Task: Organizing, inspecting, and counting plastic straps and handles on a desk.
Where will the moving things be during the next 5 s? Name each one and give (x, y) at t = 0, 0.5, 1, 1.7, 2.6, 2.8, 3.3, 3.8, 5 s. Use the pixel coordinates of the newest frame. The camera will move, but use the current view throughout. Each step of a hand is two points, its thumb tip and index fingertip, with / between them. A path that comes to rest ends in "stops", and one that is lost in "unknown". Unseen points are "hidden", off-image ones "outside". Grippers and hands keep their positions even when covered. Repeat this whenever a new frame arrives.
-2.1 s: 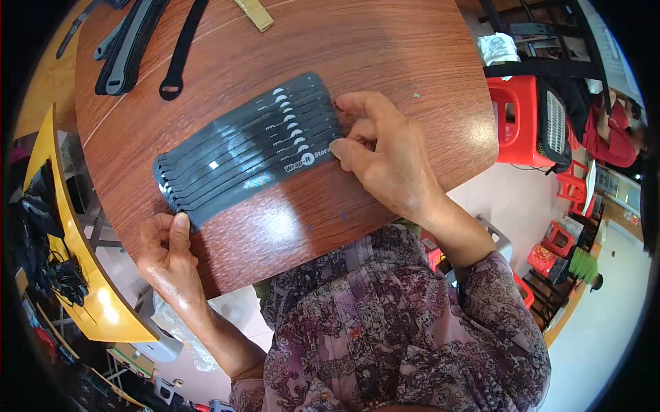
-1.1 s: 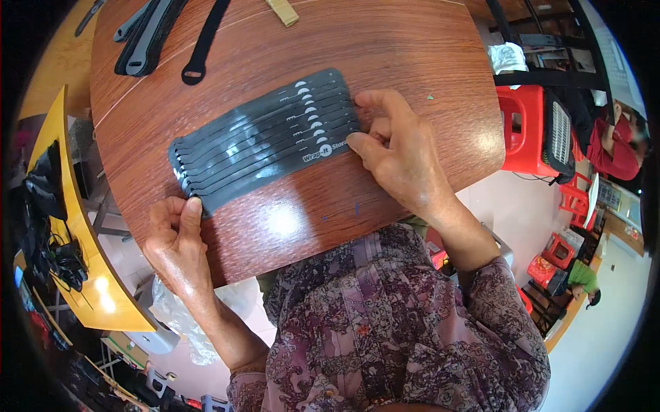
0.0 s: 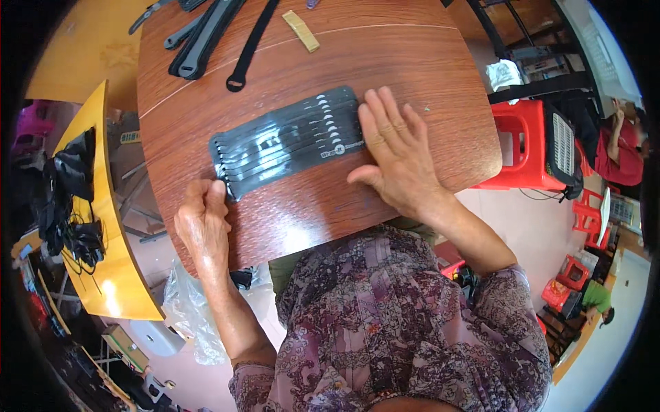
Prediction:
grey sheet of cable straps: (288, 142) (288, 142) (288, 142) (288, 142) (276, 144) (275, 144) (276, 142) (274, 144) (270, 146)
left hand: (218, 184)/(217, 193) (298, 174)/(260, 119) (285, 165)/(248, 117) (188, 139)/(187, 127) (231, 198)/(219, 185) (232, 197)/(220, 185) (234, 197)/(221, 187) (233, 198)/(220, 188) (226, 194)/(211, 175)
right hand: (349, 179)/(366, 109) (308, 181)/(305, 111) (370, 136)/(380, 94) (417, 128)/(415, 112) (371, 140)/(361, 123) (366, 144)/(354, 126) (283, 183)/(257, 165) (275, 179)/(252, 163) (259, 189)/(229, 170)

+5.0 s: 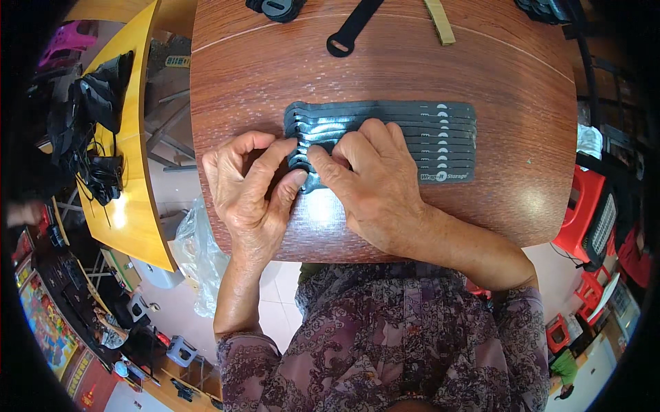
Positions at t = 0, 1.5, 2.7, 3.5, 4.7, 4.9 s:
grey sheet of cable straps: (379, 142) (395, 144) (400, 141) (407, 147) (477, 123) (506, 169)
left hand: (301, 174)/(290, 149) (271, 137)/(269, 118) (306, 106)/(289, 107) (315, 119)/(304, 106) (542, 40)/(518, 47) (528, 52)/(489, 22)
right hand: (343, 181)/(316, 150) (363, 200)/(352, 166) (485, 163)/(493, 137) (474, 169)/(475, 140) (477, 163)/(478, 136) (481, 160)/(497, 133)

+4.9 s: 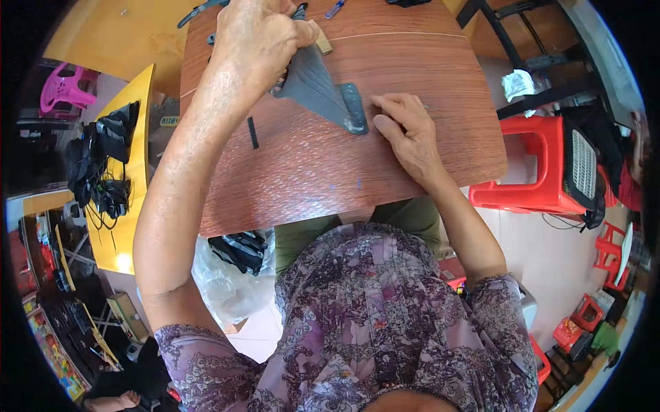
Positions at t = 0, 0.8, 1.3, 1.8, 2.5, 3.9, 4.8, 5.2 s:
grey sheet of cable straps: (315, 87) (408, 90) (486, 92) (368, 73) (338, 132) (409, 98) (374, 93) (369, 89)
left hand: (317, 27)/(299, 27) outside/(415, 33) (501, 35)/(496, 46) (362, 27)/outside (276, 134)/(265, 117) (394, 104)/(387, 81) (362, 112)/(353, 92) (360, 107)/(350, 88)
right hand: (377, 123)/(379, 97) (350, 117)/(371, 101) (436, 81)/(431, 71) (440, 125)/(430, 77) (394, 121)/(394, 102) (415, 119)/(409, 99) outside outside

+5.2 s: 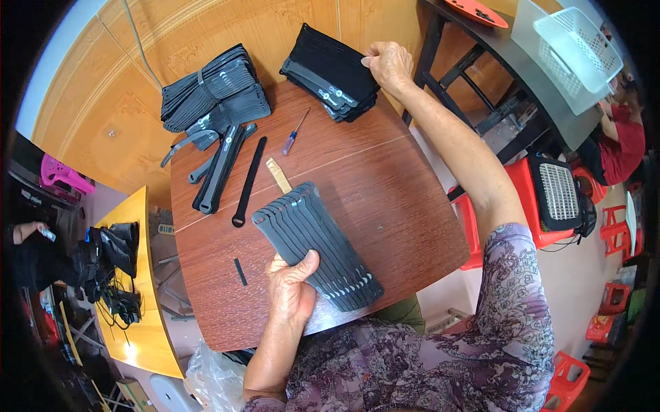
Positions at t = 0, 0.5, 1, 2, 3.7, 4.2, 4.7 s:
grey sheet of cable straps: (316, 247) (294, 209) (284, 209) (329, 222) (368, 252) (372, 232) (366, 232)
black sheet of cable straps: (332, 62) (325, 58) (291, 146) (339, 162) (391, 210) (389, 215) (383, 216)
left hand: (316, 254)/(308, 234) (289, 215)/(285, 192) (264, 223)/(261, 193) (336, 231)/(320, 208) (378, 259)/(351, 229) (384, 245)/(354, 218) (385, 248)/(356, 217)
right hand: (367, 58)/(370, 59) (366, 69)/(369, 68) (361, 178)/(362, 173) (374, 220)/(366, 190) (409, 227)/(420, 210) (384, 249)/(381, 210) (380, 249)/(378, 214)

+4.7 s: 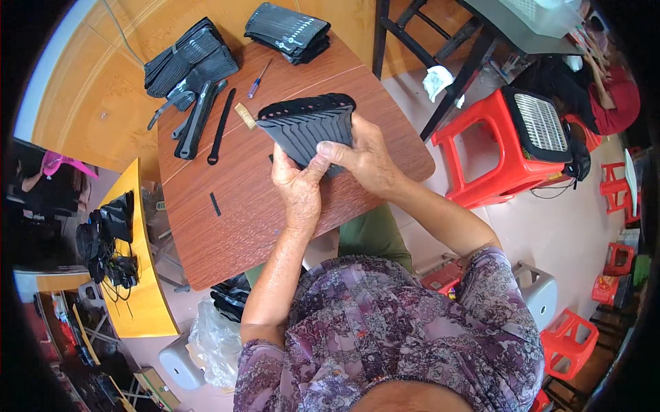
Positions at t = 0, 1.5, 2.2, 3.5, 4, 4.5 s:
grey sheet of cable straps: (309, 137) (308, 142) (284, 140) (320, 158) (340, 138) (346, 138)
black sheet of cable straps: (307, 106) (293, 87) hidden hidden hidden hidden
left hand: (329, 149)/(301, 127) (312, 138)/(307, 118) (255, 124)/(265, 117) (280, 141)/(273, 139) (300, 124)/(295, 122) (304, 97)/(289, 106)
right hand: (322, 149)/(321, 122) (320, 139)/(309, 131) (324, 164)/(319, 162) (374, 171)/(361, 167) (384, 149)/(379, 147) (353, 44)/(368, 59)

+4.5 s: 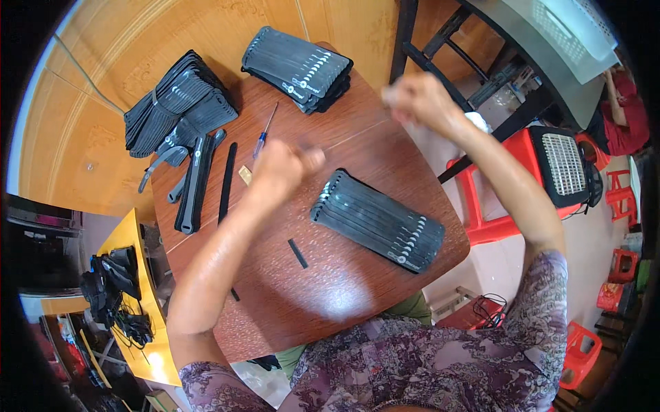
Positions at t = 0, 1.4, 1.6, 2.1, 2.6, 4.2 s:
thick stack of grey and black strap sheets: (297, 69) (305, 64) (316, 74) (324, 81) (304, 84) (307, 80)
left hand: (320, 161)/(302, 170) (327, 92)/(297, 65) (339, 129)/(306, 78) (355, 135)/(325, 98) (334, 151)/(306, 110) (344, 144)/(312, 101)
right hand: (381, 94)/(396, 110) (331, 87)/(329, 57) (335, 118)/(339, 65) (338, 148)/(364, 73) (323, 163)/(355, 73) (343, 124)/(352, 106)

